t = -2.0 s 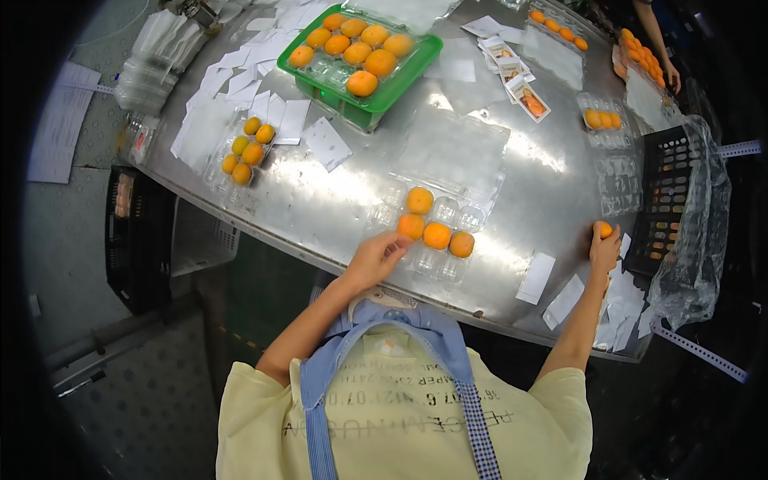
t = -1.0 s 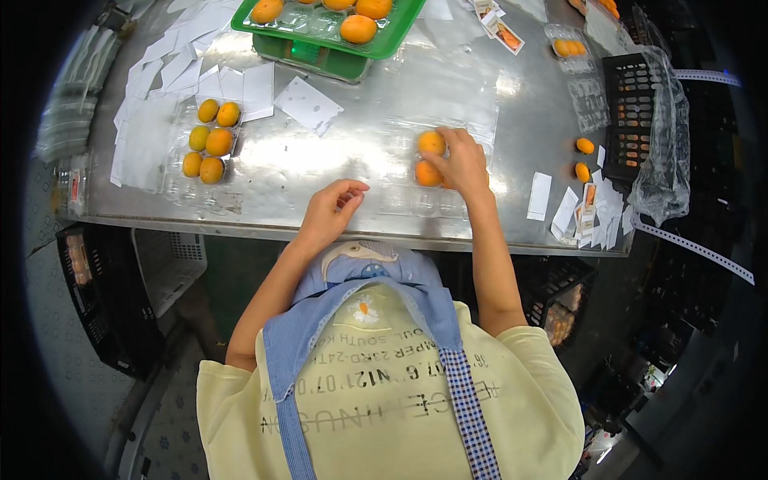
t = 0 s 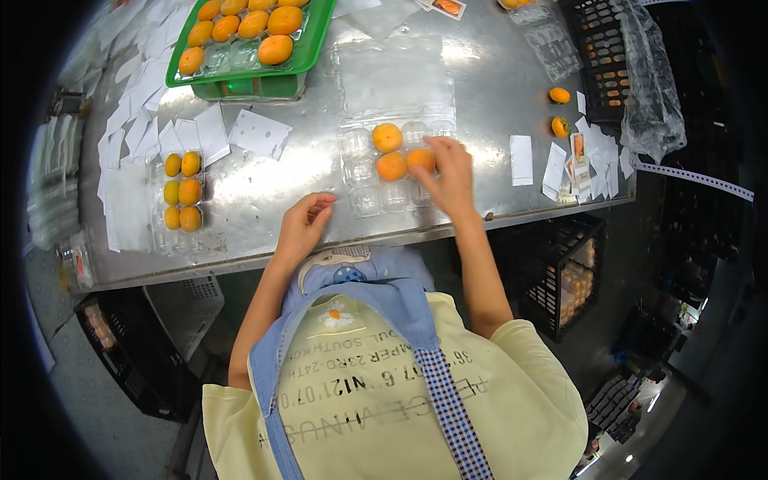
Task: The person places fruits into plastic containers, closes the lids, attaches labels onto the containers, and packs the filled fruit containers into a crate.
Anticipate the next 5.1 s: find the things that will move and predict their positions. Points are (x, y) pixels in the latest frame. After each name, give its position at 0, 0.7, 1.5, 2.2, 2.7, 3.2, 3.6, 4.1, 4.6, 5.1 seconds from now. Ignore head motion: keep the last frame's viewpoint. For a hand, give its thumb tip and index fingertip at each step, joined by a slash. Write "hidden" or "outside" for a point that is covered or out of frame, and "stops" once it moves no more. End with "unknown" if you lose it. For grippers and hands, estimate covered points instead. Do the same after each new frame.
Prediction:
clear plastic clamshell with foam liner: (398, 130) (398, 130) (398, 130) (398, 130) (417, 128) (459, 82) (566, 99) (553, 72) (339, 15) (163, 193)
round orange persimmon: (420, 161) (420, 161) (420, 161) (420, 162) (436, 175) (543, 110) stops
orange persimmon with green calyx: hidden (453, 160) (377, 198) (433, 184) (460, 177) (493, 138) (512, 114) (530, 92) stops
light orange persimmon: (386, 137) (386, 137) (386, 137) (386, 137) (401, 153) (450, 115) (630, 136) (630, 136) (615, 134) (605, 128)
round orange persimmon: (391, 166) (391, 166) (391, 166) (391, 166) (400, 181) (440, 144) (493, 152) (539, 161) (569, 169) (569, 169)
left hand: (330, 211)/(333, 201) (332, 213)/(334, 201) (363, 206)/(377, 189) (352, 118)/(328, 108) (379, 105)/(377, 111) (431, 58)/(427, 66) (537, 94)/(555, 88) (510, 37)/(508, 25) (239, 51)/(230, 54) (135, 273)/(134, 258)
right hand: (418, 167)/(427, 140) (452, 176)/(462, 148) (389, 166)/(371, 168) (414, 174)/(430, 152) (439, 185)/(444, 163) (544, 112)/(561, 110) (514, 103)/(491, 83) (549, 129)/(548, 122) (603, 131)/(616, 138) (593, 125)/(604, 131)

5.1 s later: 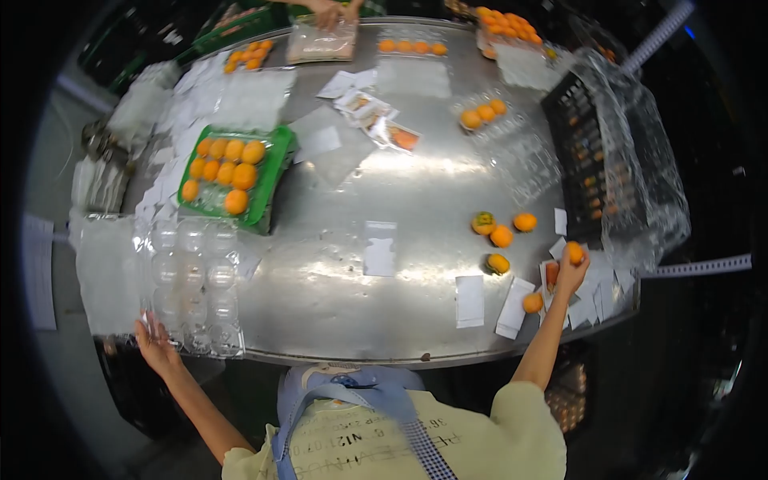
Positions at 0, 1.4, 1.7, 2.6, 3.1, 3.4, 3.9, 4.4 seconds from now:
clear plastic clamshell with foam liner: (162, 283) (37, 268) (46, 250) (79, 200) (58, 224) hidden hidden hidden
light orange persimmon: (575, 252) hidden hidden hidden (526, 253) stops
right hand: (566, 248)/(582, 251) (289, 338)/(296, 328) unknown

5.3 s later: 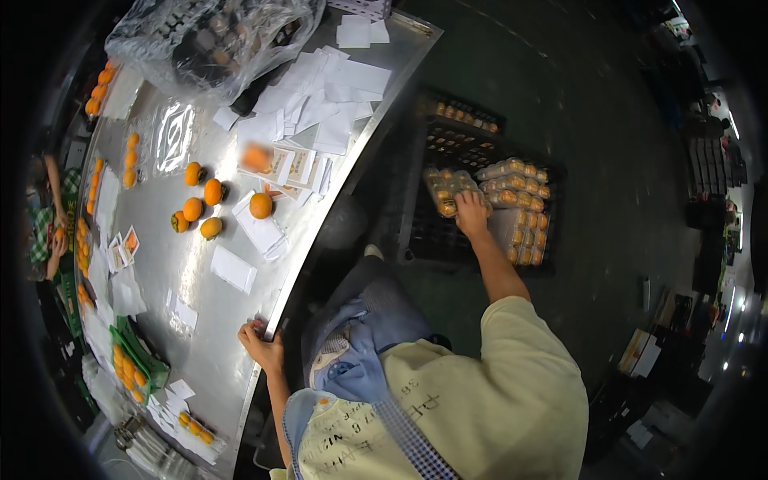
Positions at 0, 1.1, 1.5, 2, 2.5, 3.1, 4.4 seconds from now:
clear clamshell filled with persimmons: (454, 190) (224, 343) (200, 349) (197, 352) (197, 349) (198, 341) (202, 338)
white translucent foam sheet: hidden (224, 342) (202, 345) (195, 349) (194, 346) (196, 339) (206, 341)
left hand: (277, 333)/(259, 324) (200, 384)/(200, 363) (200, 391)/(199, 376) (213, 385)/(197, 376) (218, 383)/(201, 375) (218, 373)/(202, 370) (230, 375)/(214, 373)
right hand: (460, 208)/(459, 197) (218, 332)/(230, 326) (206, 356)/(195, 335) (212, 381)/(191, 373) (210, 382)/(193, 382) (213, 375)/(195, 379) (156, 337)/(149, 331)

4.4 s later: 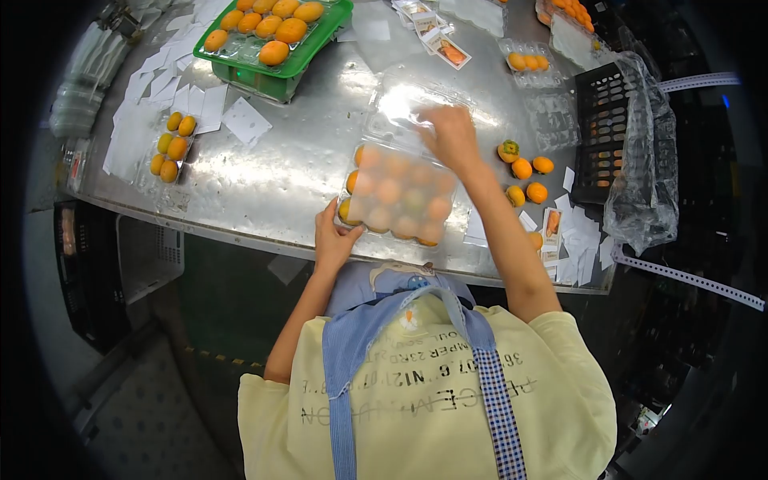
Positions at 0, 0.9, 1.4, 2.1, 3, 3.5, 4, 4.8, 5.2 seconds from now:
white translucent foam sheet: (402, 194) (420, 109) stops
green-yellow persimmon: (414, 200) (414, 200) (414, 200) (411, 202) (408, 213) (417, 261) (388, 255) (256, 218) (157, 194)
yellowish persimmon: (348, 211) (348, 211) (358, 207) (354, 210) hidden hidden (337, 259) (165, 215) (123, 202)
yellow-orange persimmon: (378, 218) (378, 218) (378, 218) (378, 218) (379, 218) (378, 217) (347, 225) (149, 186) (151, 186)
left hand: (357, 231)/(338, 199) (331, 225)/(320, 199) (355, 200)/(354, 179) (360, 221)/(350, 194) (388, 232)/(370, 218) (391, 230)/(370, 218) (349, 236)/(339, 224) (146, 190)/(135, 187) (138, 193)/(128, 186)
right hand: (418, 128)/(422, 113) (431, 94)/(435, 80) (419, 127)/(421, 111) (418, 214)/(414, 188) (428, 203)/(418, 190) (418, 240)/(418, 221) (404, 266)/(384, 251) (250, 235)/(251, 199) (154, 203)/(144, 183)

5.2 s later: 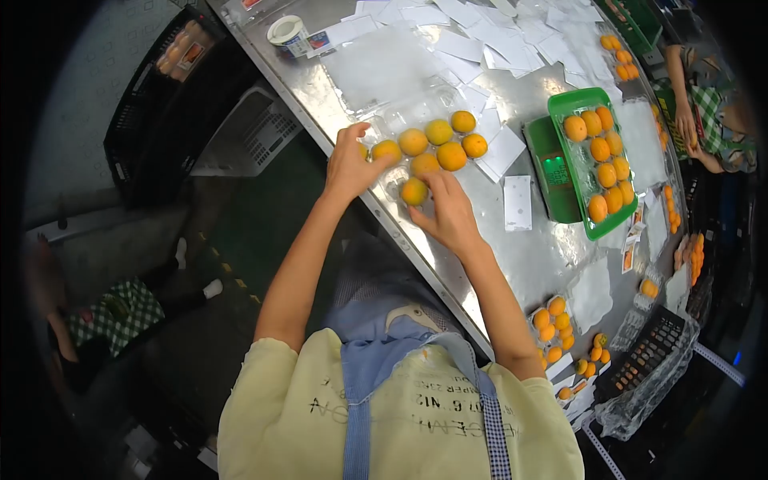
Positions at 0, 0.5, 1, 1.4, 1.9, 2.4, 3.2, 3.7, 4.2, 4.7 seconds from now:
green-yellow persimmon: (414, 191) (396, 180) stops
yellowish persimmon: (361, 151) (358, 133) (374, 127) stops
large metal door with snowflake pattern: hidden hidden hidden (107, 249) (107, 249) (107, 249) (53, 255) (46, 300) (56, 329) hidden
left hand: (380, 156)/(367, 129) (364, 146)/(358, 117) (366, 143)/(357, 110) (239, 232)/(234, 226) (98, 230)/(91, 240) (63, 213)/(52, 234) (60, 222)/(54, 232) (50, 279)/(49, 295) (63, 302)/(67, 318) (127, 268)/(128, 267)
right hand: (416, 210)/(425, 178) (404, 192)/(403, 167) (419, 222)/(415, 210) (257, 217)/(250, 216) (90, 212)/(89, 210) (52, 218)/(49, 215) (45, 227)/(47, 223) (44, 293)/(43, 292) (76, 295)/(76, 296) (120, 278)/(119, 275)

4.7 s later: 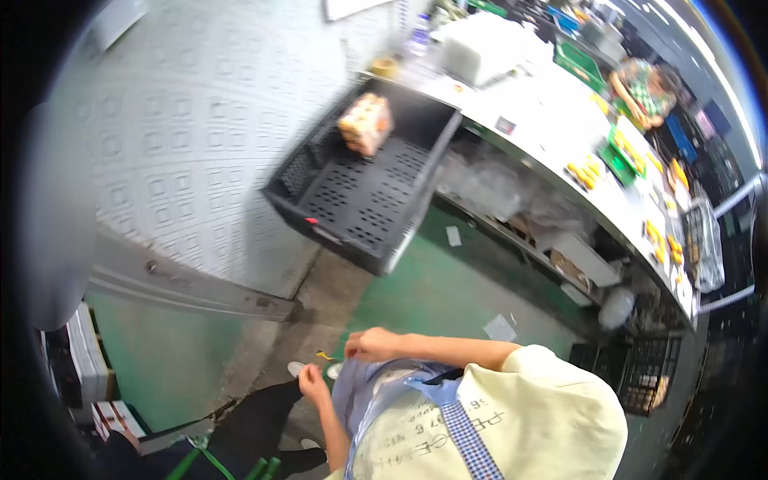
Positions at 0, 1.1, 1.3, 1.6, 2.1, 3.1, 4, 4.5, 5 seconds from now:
left hand: (311, 364)/(311, 363) (633, 212)/(635, 212) (635, 211)/(635, 209) (626, 204)/(625, 204) (611, 188)/(610, 190) (621, 188)/(617, 183) (643, 217)/(641, 214) (646, 239)/(643, 234) (647, 239)/(644, 234)
right hand: (356, 356)/(350, 353) (629, 255)/(628, 254) (637, 245)/(636, 245) (638, 221)/(636, 220) (628, 210)/(626, 208) (629, 221)/(627, 220) (660, 239)/(660, 237) (668, 263)/(671, 255) (670, 260)/(673, 251)

